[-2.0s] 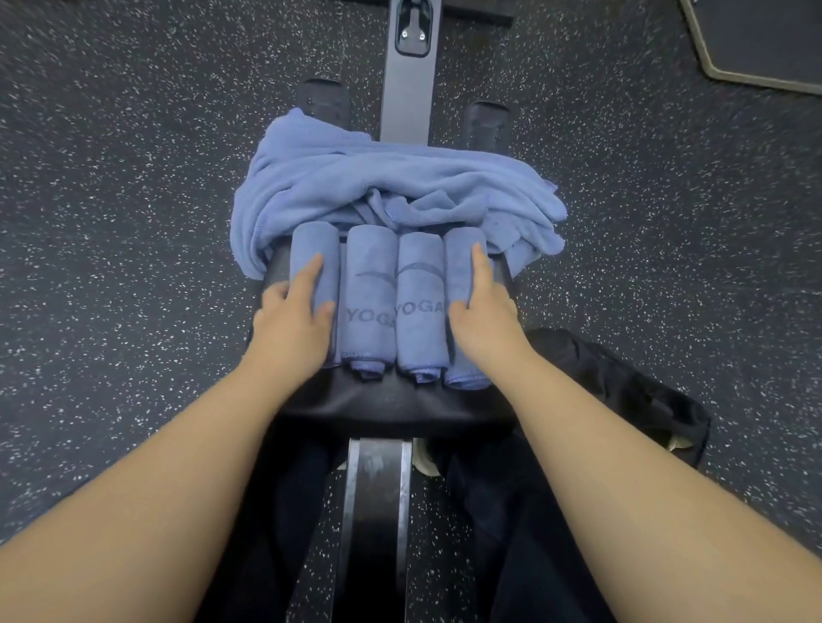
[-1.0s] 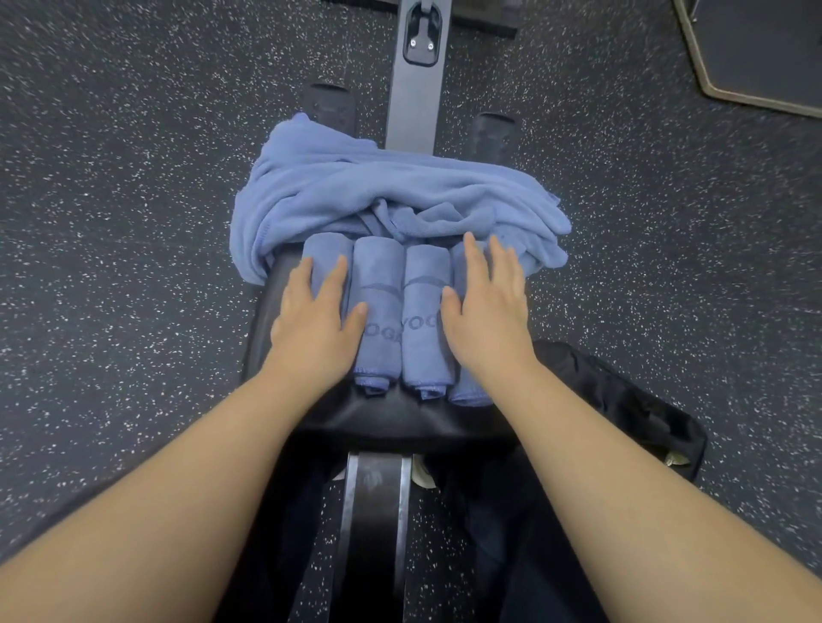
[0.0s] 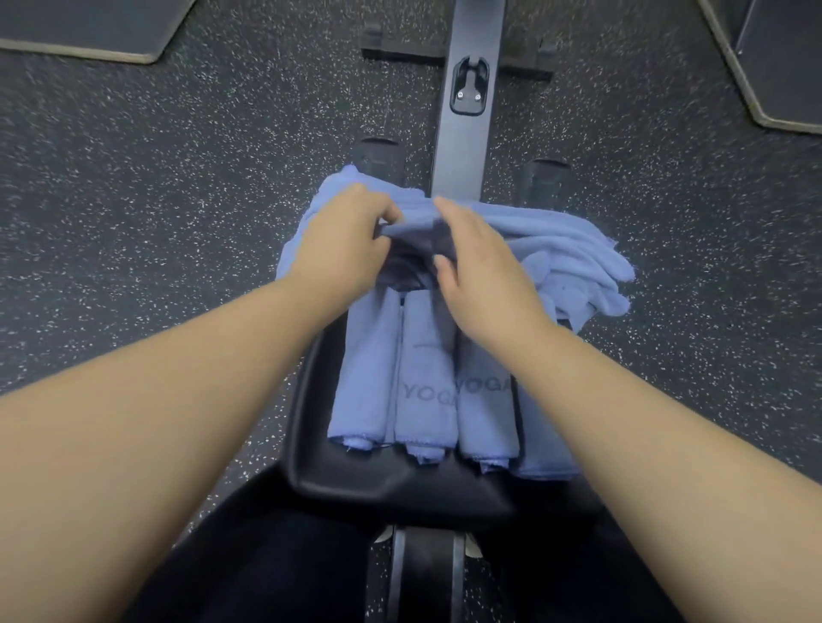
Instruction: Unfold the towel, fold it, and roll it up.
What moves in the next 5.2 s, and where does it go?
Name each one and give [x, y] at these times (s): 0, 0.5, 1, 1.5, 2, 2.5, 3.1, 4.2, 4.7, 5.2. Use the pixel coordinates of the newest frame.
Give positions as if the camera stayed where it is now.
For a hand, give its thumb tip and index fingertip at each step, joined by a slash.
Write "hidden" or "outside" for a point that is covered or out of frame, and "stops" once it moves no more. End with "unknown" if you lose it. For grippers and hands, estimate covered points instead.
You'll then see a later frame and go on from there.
blue microfiber towel: [430, 225] [424, 211] [445, 197] hidden hidden hidden hidden hidden hidden hidden
left hand: [370, 232]/[393, 229] [300, 169]/[340, 163] outside unknown
right hand: [440, 254]/[437, 196] [486, 223]/[494, 210] outside unknown

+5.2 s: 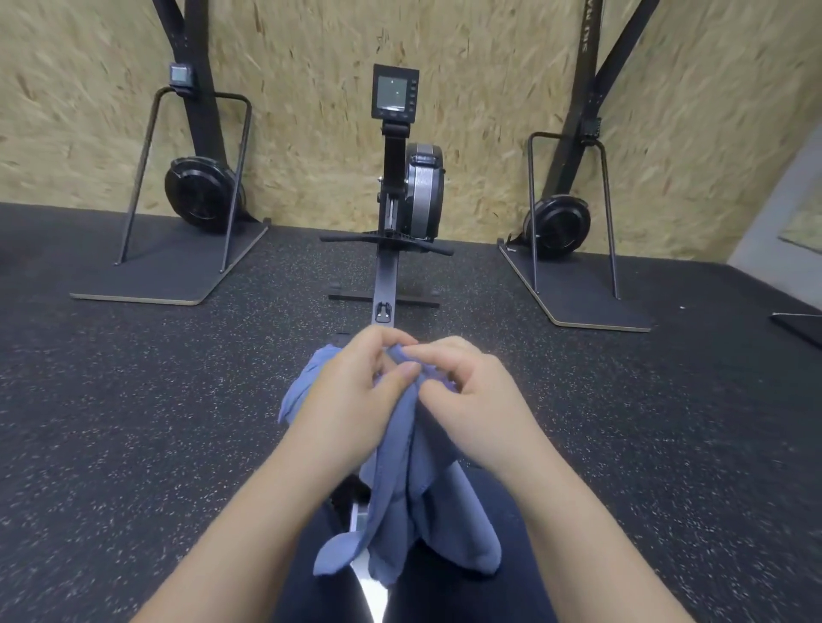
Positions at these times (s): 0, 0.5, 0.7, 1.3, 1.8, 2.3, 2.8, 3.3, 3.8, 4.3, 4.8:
blue microfiber towel: [411, 475] [377, 437] [396, 464] [407, 482] [404, 485] [411, 483] [458, 416] [445, 381] [429, 388] [432, 382] [447, 402]
left hand: [413, 362]/[418, 350] [364, 321]/[365, 316] [397, 348]/[412, 344] [415, 366]/[421, 376] [429, 372]/[418, 383] [434, 353]/[415, 361] [412, 313]/[402, 321] [305, 269]/[283, 272] [275, 278]/[259, 278] [274, 253]/[260, 257] [286, 284]/[286, 294]
right hand: [421, 376]/[387, 352] [441, 351]/[440, 374] [429, 347]/[422, 365] [447, 357]/[430, 375] [437, 371]/[408, 372] [428, 356]/[414, 351] [555, 251]/[527, 254] [626, 281]/[611, 291] [591, 292]/[585, 304] [610, 286]/[603, 291] [621, 279]/[611, 284]

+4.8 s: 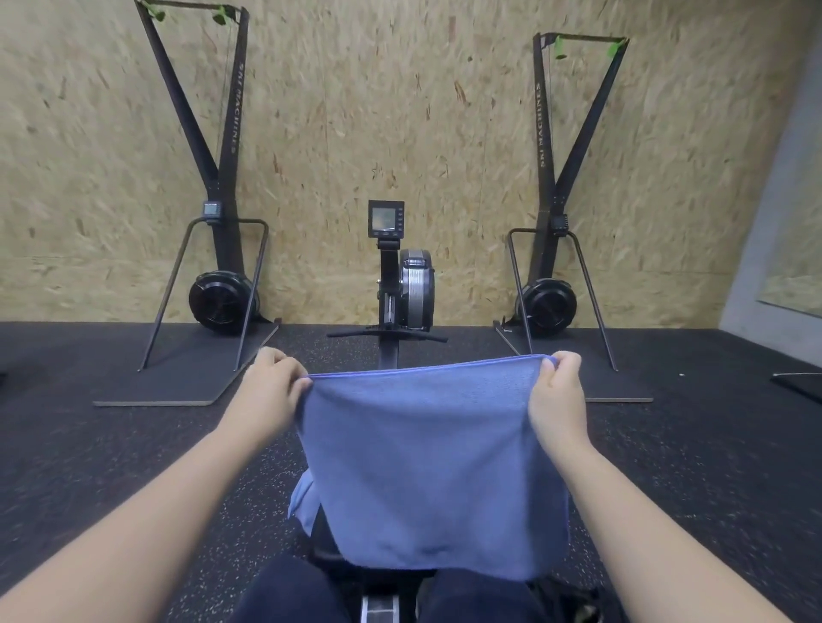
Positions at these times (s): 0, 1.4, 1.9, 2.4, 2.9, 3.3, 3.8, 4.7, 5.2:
blue microfiber towel: [430, 465] [429, 471] [408, 492] [398, 483] [445, 448] [386, 451] [373, 475] [374, 498] [381, 464]
left hand: [304, 379]/[304, 387] [425, 363]/[429, 376] [428, 361]/[415, 356] [413, 358]/[418, 354] [380, 430]/[373, 417] [353, 359]/[338, 357] [350, 418]/[348, 381] [341, 471]/[346, 475] [344, 446]/[345, 443]
right hand: [548, 358]/[544, 363] [435, 341]/[428, 352] [428, 350]/[409, 361] [418, 355]/[414, 357] [471, 336]/[465, 336] [463, 352]/[463, 354] [446, 395]/[438, 399] [419, 472]/[420, 475] [425, 440]/[420, 443]

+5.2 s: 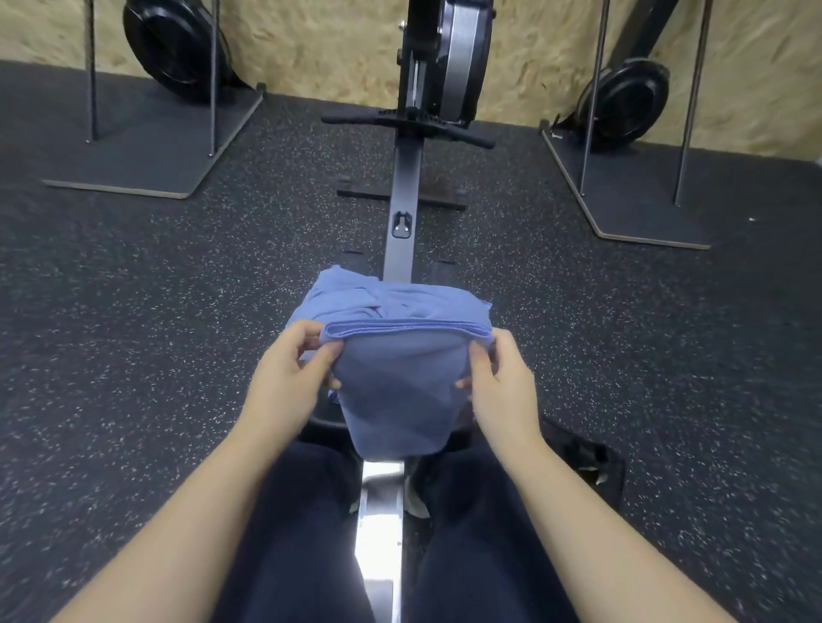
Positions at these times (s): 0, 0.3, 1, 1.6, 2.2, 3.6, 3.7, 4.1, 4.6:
blue microfiber towel: [401, 385] [405, 347] [397, 321] stops
left hand: [340, 339]/[341, 340] [345, 303]/[346, 302] [356, 265]/[356, 267] [379, 305]/[371, 272] [375, 391]/[388, 366] [368, 371]/[364, 376] [366, 368]/[363, 375] [371, 367]/[365, 364] [374, 360]/[364, 364]
right hand: [475, 341]/[466, 345] [470, 312]/[465, 306] [440, 280]/[435, 285] [429, 301]/[437, 285] [427, 371]/[423, 344] [384, 389]/[391, 379] [394, 386]/[395, 378] [421, 366]/[420, 363] [425, 357]/[426, 353]

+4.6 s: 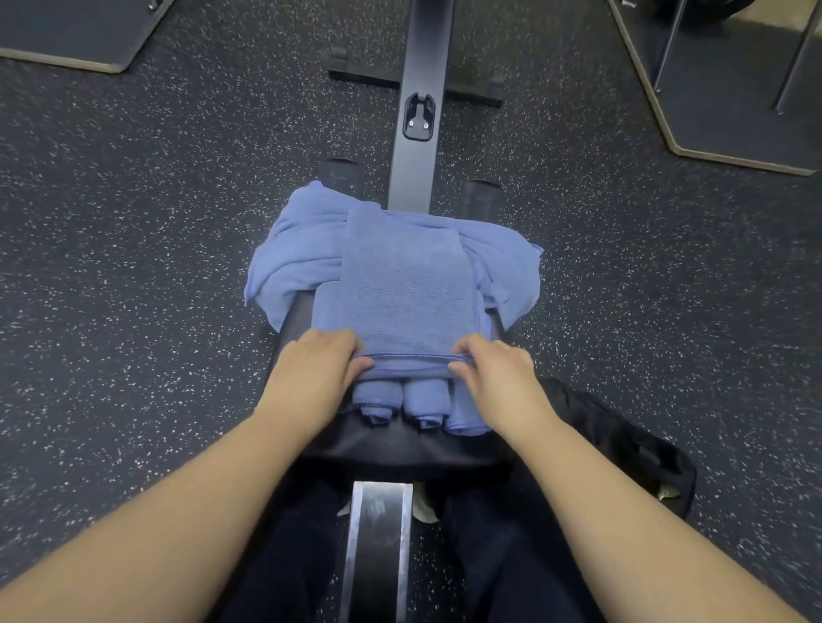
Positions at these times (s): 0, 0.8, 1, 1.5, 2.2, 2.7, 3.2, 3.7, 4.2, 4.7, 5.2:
blue microfiber towel: [407, 298] [408, 297] [405, 296] [405, 294] [406, 294] [406, 293] [406, 291] [407, 290] [406, 284] [407, 279] [407, 274]
left hand: [369, 351]/[352, 356] [355, 371]/[362, 360] [348, 372]/[359, 355] [352, 334]/[358, 329] [376, 363]/[356, 345] [373, 332]/[355, 343] [367, 321]/[345, 341] [376, 342]/[376, 338] [386, 325]/[376, 315] [378, 308]/[382, 307] [398, 317]/[384, 290]
right hand: [453, 350]/[455, 339] [468, 371]/[455, 368] [459, 387]/[455, 366] [455, 355]/[450, 345] [460, 343]/[459, 339] [454, 323]/[460, 333] [455, 328]/[459, 333] [436, 348]/[436, 332] [434, 320]/[434, 319] [436, 301]/[438, 310] [429, 319]/[432, 298]

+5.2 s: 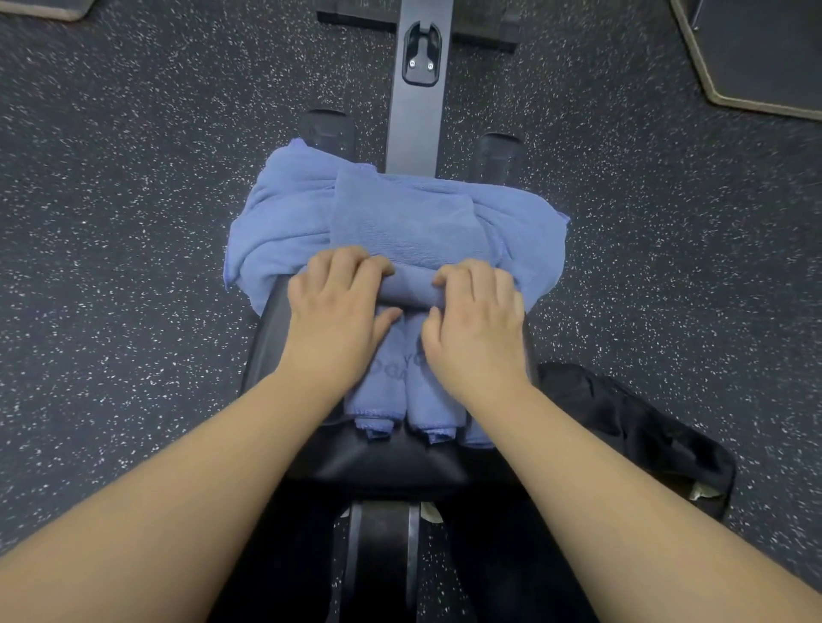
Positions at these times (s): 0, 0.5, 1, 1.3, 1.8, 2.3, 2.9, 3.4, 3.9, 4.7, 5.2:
blue microfiber towel: [408, 254] [404, 248] [403, 244] [406, 245] [418, 289] [418, 357] [419, 345] [421, 340] [418, 333] [422, 314] [421, 310]
left hand: [399, 309]/[381, 274] [370, 275]/[387, 254] [353, 273]/[382, 244] [343, 270]/[380, 243] [368, 325]/[389, 294] [338, 410]/[380, 386] [354, 383]/[372, 366] [370, 395]/[375, 362] [379, 384]/[378, 334] [374, 386]/[411, 323] [396, 371]/[414, 313]
right hand: [437, 310]/[441, 283] [442, 282]/[437, 258] [460, 290]/[435, 245] [478, 298]/[439, 247] [496, 352]/[453, 303] [503, 431]/[457, 399] [477, 388]/[459, 357] [478, 372]/[465, 367] [446, 394]/[445, 364] [461, 338]/[450, 330] [458, 334]/[449, 322]

